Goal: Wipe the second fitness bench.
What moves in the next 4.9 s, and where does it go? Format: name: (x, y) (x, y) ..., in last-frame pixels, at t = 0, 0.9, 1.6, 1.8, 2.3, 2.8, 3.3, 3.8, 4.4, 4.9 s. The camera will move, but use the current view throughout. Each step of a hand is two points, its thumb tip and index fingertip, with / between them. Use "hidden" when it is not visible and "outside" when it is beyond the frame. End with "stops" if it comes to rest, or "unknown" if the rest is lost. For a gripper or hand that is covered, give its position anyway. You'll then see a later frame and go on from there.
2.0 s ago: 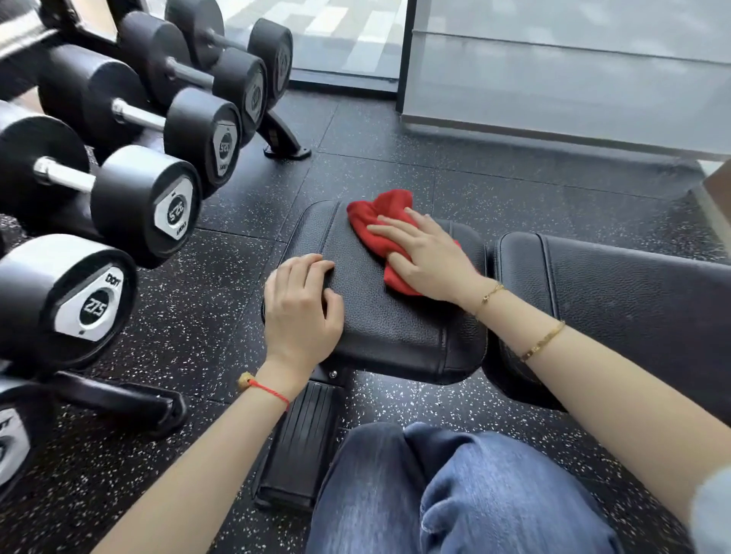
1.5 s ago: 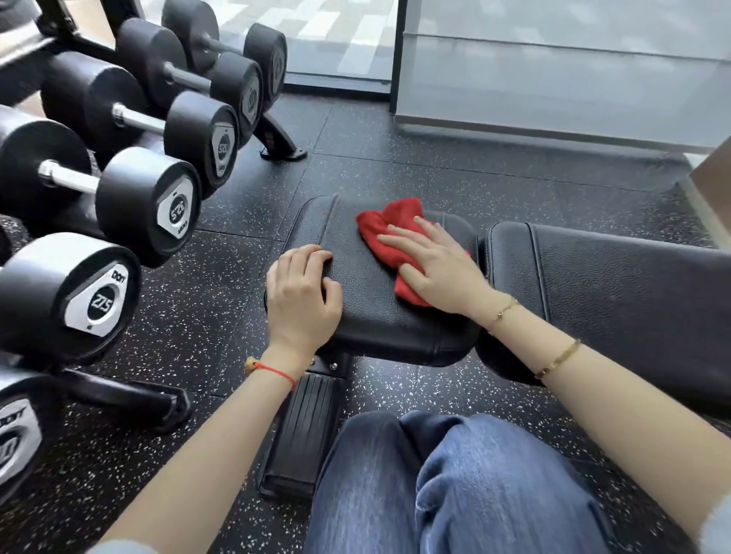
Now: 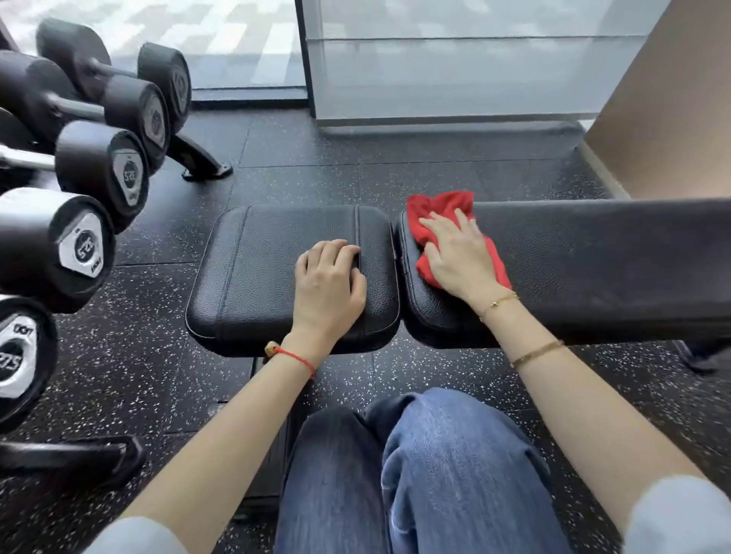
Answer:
red towel: (450, 234) (492, 259) (565, 250) (503, 238) (560, 234) (597, 255) (519, 258) (499, 231) (549, 225) (566, 250)
left hand: (353, 272)/(352, 254) (352, 276)/(351, 253) (352, 277)/(351, 253) (351, 277)/(351, 252) (373, 271)/(368, 250) (423, 273)/(420, 252) stops
right hand: (429, 244)/(424, 219) (489, 276)/(477, 247) (548, 256)/(545, 233) (483, 244)/(480, 219) (535, 237)/(537, 214) (581, 265)/(578, 241) (517, 280)/(501, 251) (482, 248)/(472, 223) (525, 229)/(521, 208) (553, 261)/(546, 236)

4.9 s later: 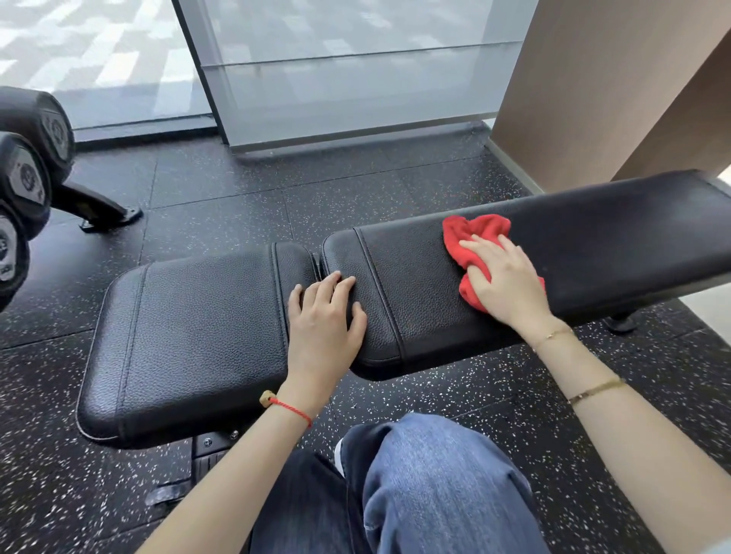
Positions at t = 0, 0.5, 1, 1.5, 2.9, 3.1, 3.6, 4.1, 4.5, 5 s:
red towel: (484, 256) (424, 279) (441, 258) (345, 252) (138, 343) (201, 325) (268, 310) (297, 319) (375, 266) (395, 277)
left hand: (354, 305)/(346, 281) (353, 305)/(346, 281) (354, 306)/(347, 282) (240, 332)/(239, 314) (75, 414)/(75, 392) (96, 395)/(95, 372) (171, 349)/(167, 333) (207, 328)/(205, 315) (278, 308)/(277, 295) (275, 314)/(276, 293)
right hand: (474, 269)/(464, 245) (426, 305)/(405, 277) (427, 274)/(414, 250) (333, 256)/(316, 242) (135, 374)/(96, 366) (202, 356)/(171, 341) (268, 335)/(241, 319) (291, 347)/(268, 331) (360, 277)/(348, 254) (392, 293)/(374, 270)

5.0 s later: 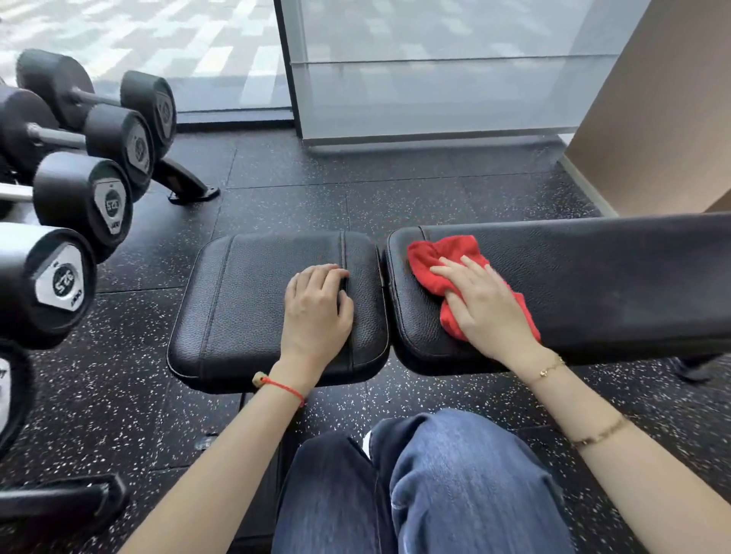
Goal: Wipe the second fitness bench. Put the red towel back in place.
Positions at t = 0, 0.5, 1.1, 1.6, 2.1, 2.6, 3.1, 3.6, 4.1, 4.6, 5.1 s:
red towel: (457, 279) (444, 281) (439, 281) (442, 236) hidden hidden hidden hidden hidden hidden hidden
left hand: (340, 296)/(342, 277) (341, 296)/(343, 276) (339, 295)/(341, 276) (330, 238)/(337, 223) unknown
right hand: (452, 294)/(437, 269) (440, 268)/(444, 236) (441, 274)/(456, 266) (442, 218)/(447, 222) unknown

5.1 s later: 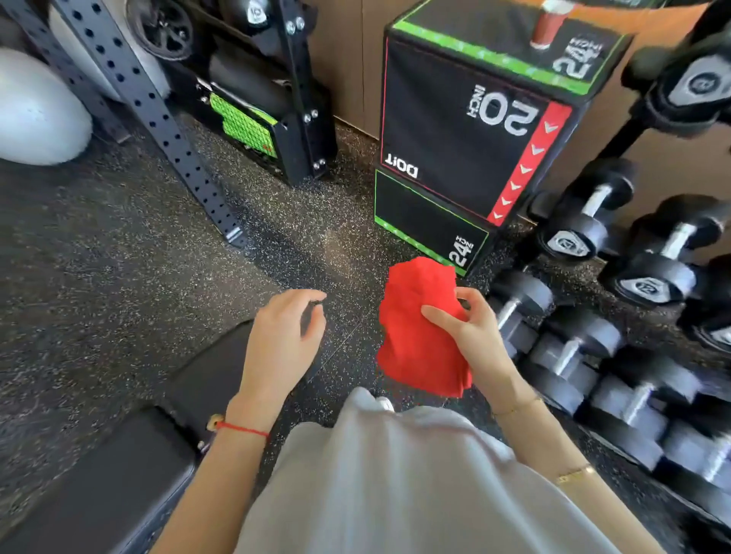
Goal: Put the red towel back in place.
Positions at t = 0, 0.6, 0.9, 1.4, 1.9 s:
red towel: (423, 327) (392, 165) (374, 88) (412, 34) (433, 4)
left hand: (315, 310)/(322, 298) (319, 136)/(324, 132) (318, 58)/(323, 57) (358, 5)/(363, 7) outside
right hand: (422, 308)/(442, 292) (392, 147)/(408, 145) (375, 71)/(392, 75) (414, 18)/(429, 26) outside

